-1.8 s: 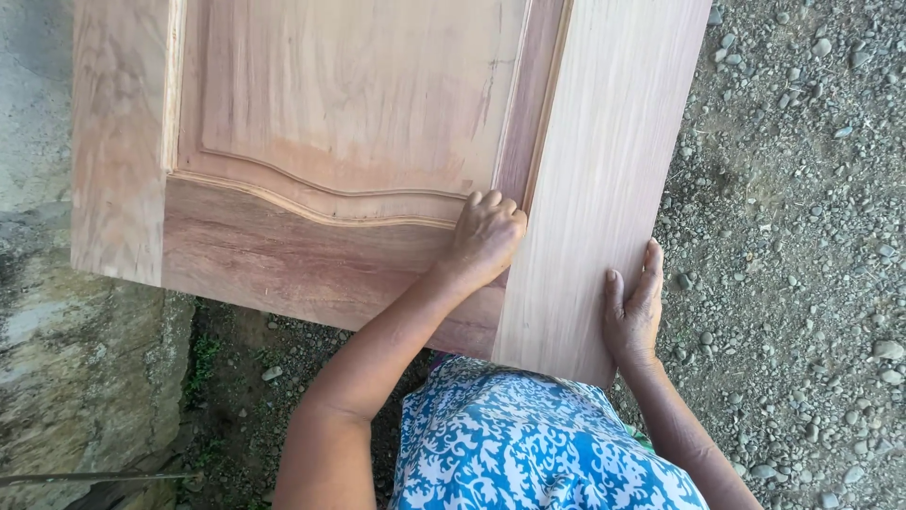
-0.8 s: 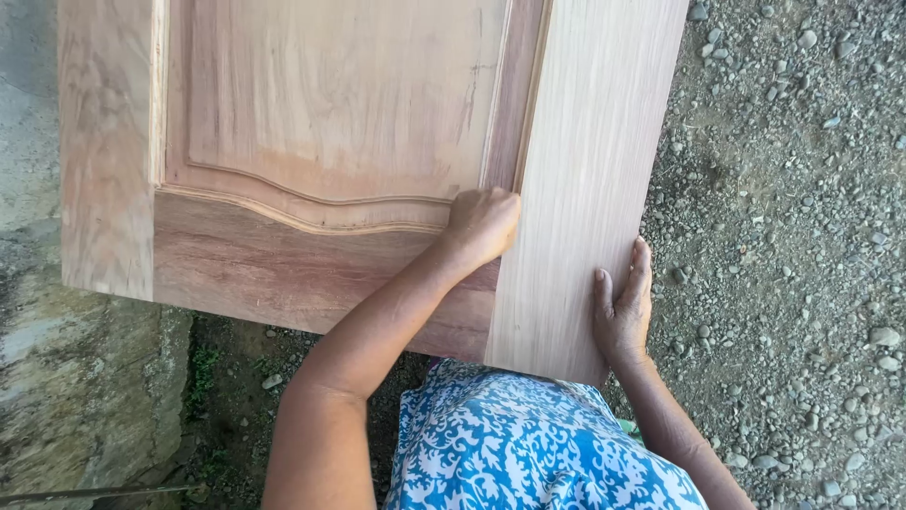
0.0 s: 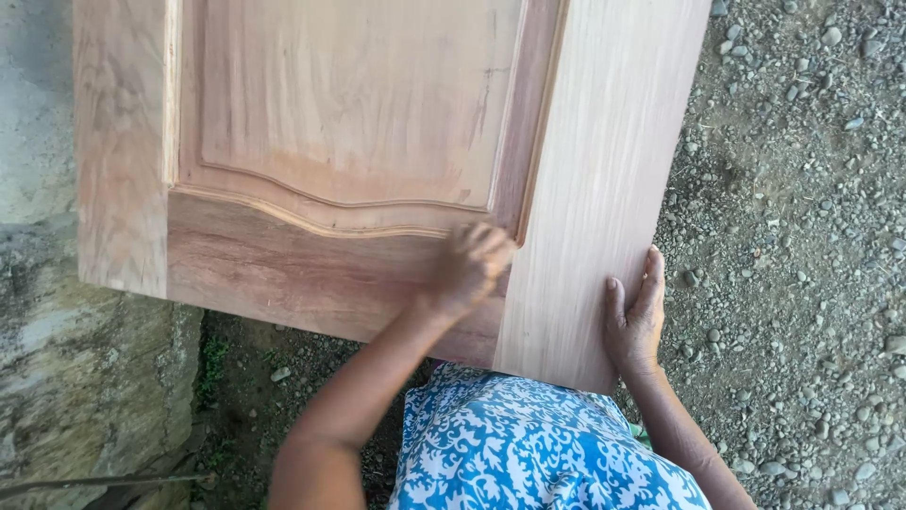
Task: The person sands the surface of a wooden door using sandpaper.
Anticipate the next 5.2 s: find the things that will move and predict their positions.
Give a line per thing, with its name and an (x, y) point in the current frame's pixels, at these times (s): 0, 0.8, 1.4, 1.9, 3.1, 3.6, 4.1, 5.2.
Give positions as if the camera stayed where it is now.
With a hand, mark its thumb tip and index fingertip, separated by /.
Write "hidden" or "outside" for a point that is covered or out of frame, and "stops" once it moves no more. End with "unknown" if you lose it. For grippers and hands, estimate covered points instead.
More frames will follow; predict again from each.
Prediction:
folded dark sandpaper: (505, 255) (526, 249) (511, 258) (435, 256) (377, 238) (399, 266) (520, 351) (280, 281)
left hand: (501, 243)/(506, 245) (514, 241)/(522, 239) (504, 256)/(501, 251) (433, 257)/(427, 246) (378, 248)/(365, 241) (390, 263)/(386, 268) (510, 352)/(496, 329) (273, 282)/(272, 279)
right hand: (614, 282)/(658, 250) (621, 284)/(666, 251) (623, 287)/(665, 254) (617, 281)/(660, 249) (621, 277)/(652, 236) (620, 278)/(650, 238) (623, 273)/(659, 230) (635, 256)/(668, 219)

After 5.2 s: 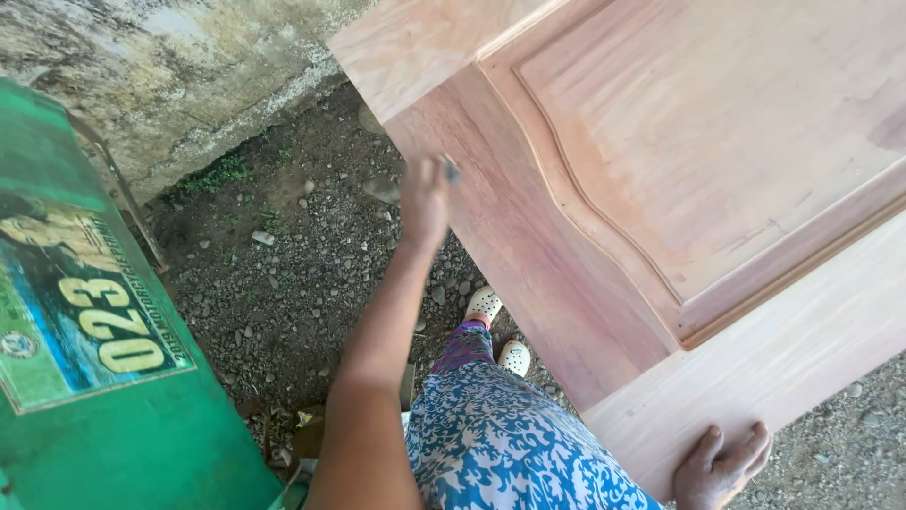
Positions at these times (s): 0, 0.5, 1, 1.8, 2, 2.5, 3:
folded dark sandpaper: (450, 171) (427, 137) (537, 231) (489, 109) (518, 147) (465, 97) (498, 141)
left hand: (446, 166)/(445, 162) (425, 130)/(429, 118) (531, 216)/(531, 214) (482, 95)/(479, 106) (529, 136)/(521, 152) (459, 100)/(456, 88) (498, 138)/(502, 142)
right hand: (715, 427)/(764, 427) (712, 430)/(754, 435) (722, 437)/(756, 438) (723, 440)/(753, 443) (728, 441)/(756, 443) (724, 437)/(755, 439) (722, 431)/(754, 435)

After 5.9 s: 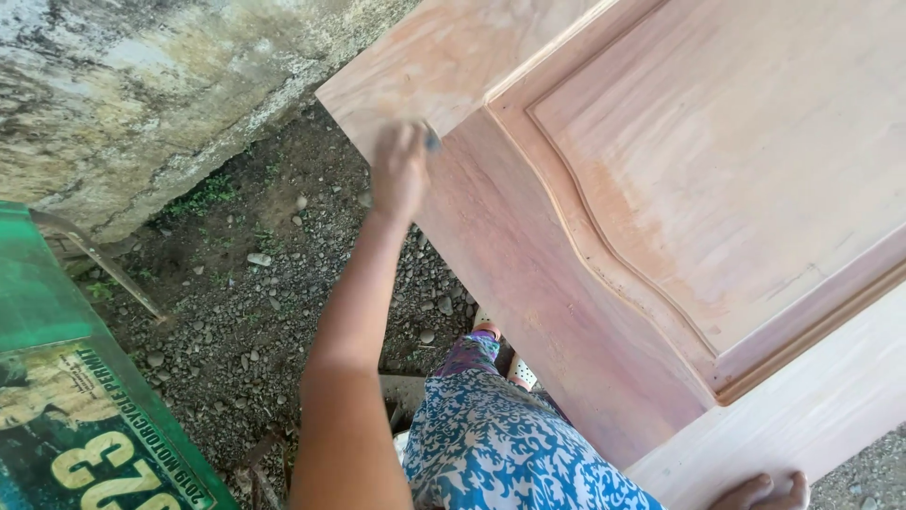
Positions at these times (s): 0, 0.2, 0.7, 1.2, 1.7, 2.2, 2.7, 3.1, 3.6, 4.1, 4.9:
folded dark sandpaper: (430, 139) (440, 122) (482, 150) (631, 371) (620, 415) (583, 402) (554, 376) (446, 231) (361, 131) (603, 354) (649, 438)
left hand: (430, 142)/(434, 142) (436, 138)/(436, 119) (477, 156)/(481, 143) (618, 359)/(627, 358) (607, 405)/(617, 390) (572, 406)/(580, 377) (535, 363)/(546, 352) (447, 229)/(453, 215) (356, 145)/(361, 126) (592, 334)/(606, 330) (633, 421)/(663, 410)
right hand: (763, 471)/(795, 473) (755, 460)/(790, 462) (747, 444)/(787, 442) (729, 441)/(774, 439) (729, 438)/(778, 436) (737, 437)/(786, 434) (737, 435)/(789, 433) (738, 434)/(786, 430) (728, 424)/(771, 422) (737, 433)/(780, 429) (729, 457)/(761, 446)

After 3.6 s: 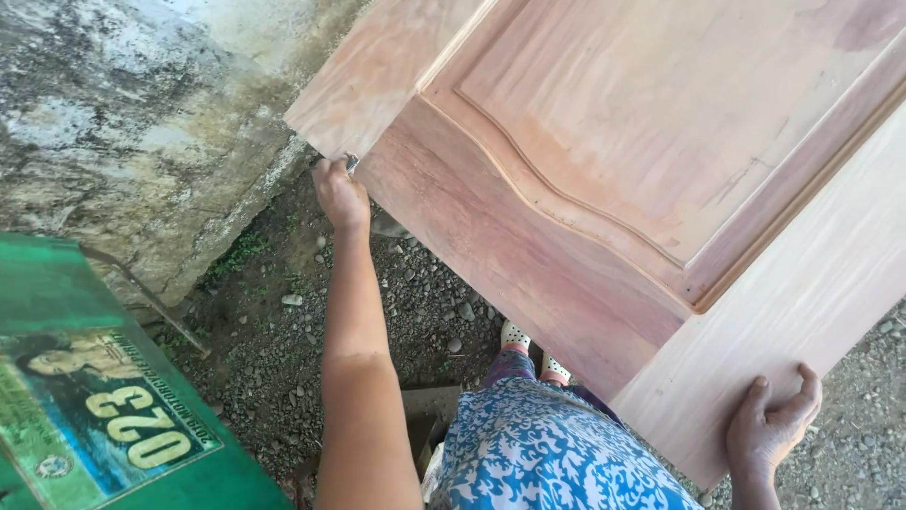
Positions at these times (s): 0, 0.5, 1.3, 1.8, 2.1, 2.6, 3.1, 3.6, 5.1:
folded dark sandpaper: (350, 163) (602, 325) (670, 404) (580, 352) (599, 305) (627, 354) (611, 385) (590, 356) (753, 234)
left hand: (347, 176)/(349, 158) (586, 307)/(599, 301) (650, 390)/(678, 373) (564, 352)/(586, 328) (585, 313)/(599, 291) (613, 365)/(623, 339) (601, 404)/(600, 370) (591, 378)/(580, 349) (745, 242)/(748, 235)
right hand: (761, 381)/(805, 371) (769, 388)/(814, 377) (766, 415)/(800, 399) outside outside outside outside outside (901, 145)/(891, 121)

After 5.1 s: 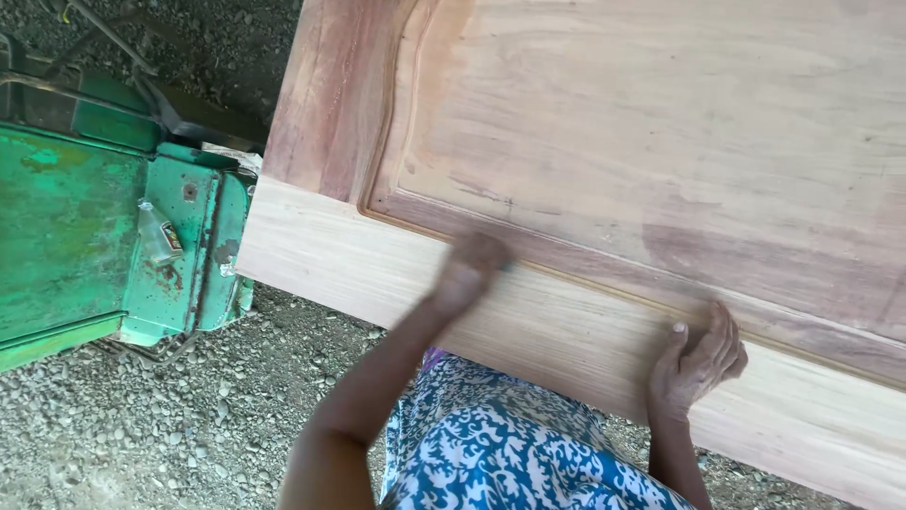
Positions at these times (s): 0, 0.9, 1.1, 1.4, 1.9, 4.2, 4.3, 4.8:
folded dark sandpaper: (505, 261) (440, 221) (443, 232) (478, 262) (645, 314) hidden hidden hidden
left hand: (491, 258)/(502, 257) (433, 222)/(438, 212) (428, 235)/(438, 219) (474, 263)/(479, 248) (612, 307)/(630, 289) (428, 244)/(429, 231) (451, 255)/(452, 249) (451, 243)/(450, 239)
right hand: (679, 322)/(716, 305) (837, 408)/(892, 428) (884, 439)/(894, 460) (874, 418)/outside (866, 412)/outside outside/(886, 495) (867, 509)/(868, 490) outside/(856, 494)

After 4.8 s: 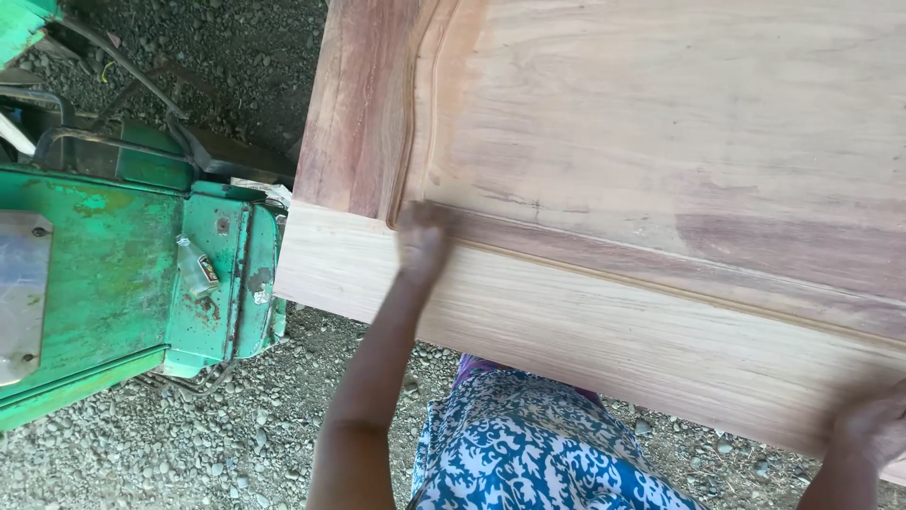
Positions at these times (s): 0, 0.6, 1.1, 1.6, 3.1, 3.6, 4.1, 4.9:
folded dark sandpaper: hidden hidden (427, 239) (414, 273) (383, 238) (259, 253) (259, 261) (327, 292)
left hand: (440, 220)/(439, 217) (553, 245)/(559, 230) (404, 235)/(430, 231) (405, 268)/(428, 266) (389, 243)/(389, 230) (248, 242)/(258, 240) (251, 259)/(250, 274) (316, 295)/(331, 301)
right hand: (891, 392)/(894, 374) outside/(893, 359) outside (889, 293)/outside outside outside (791, 318)/(838, 300) (333, 301)/(336, 290)

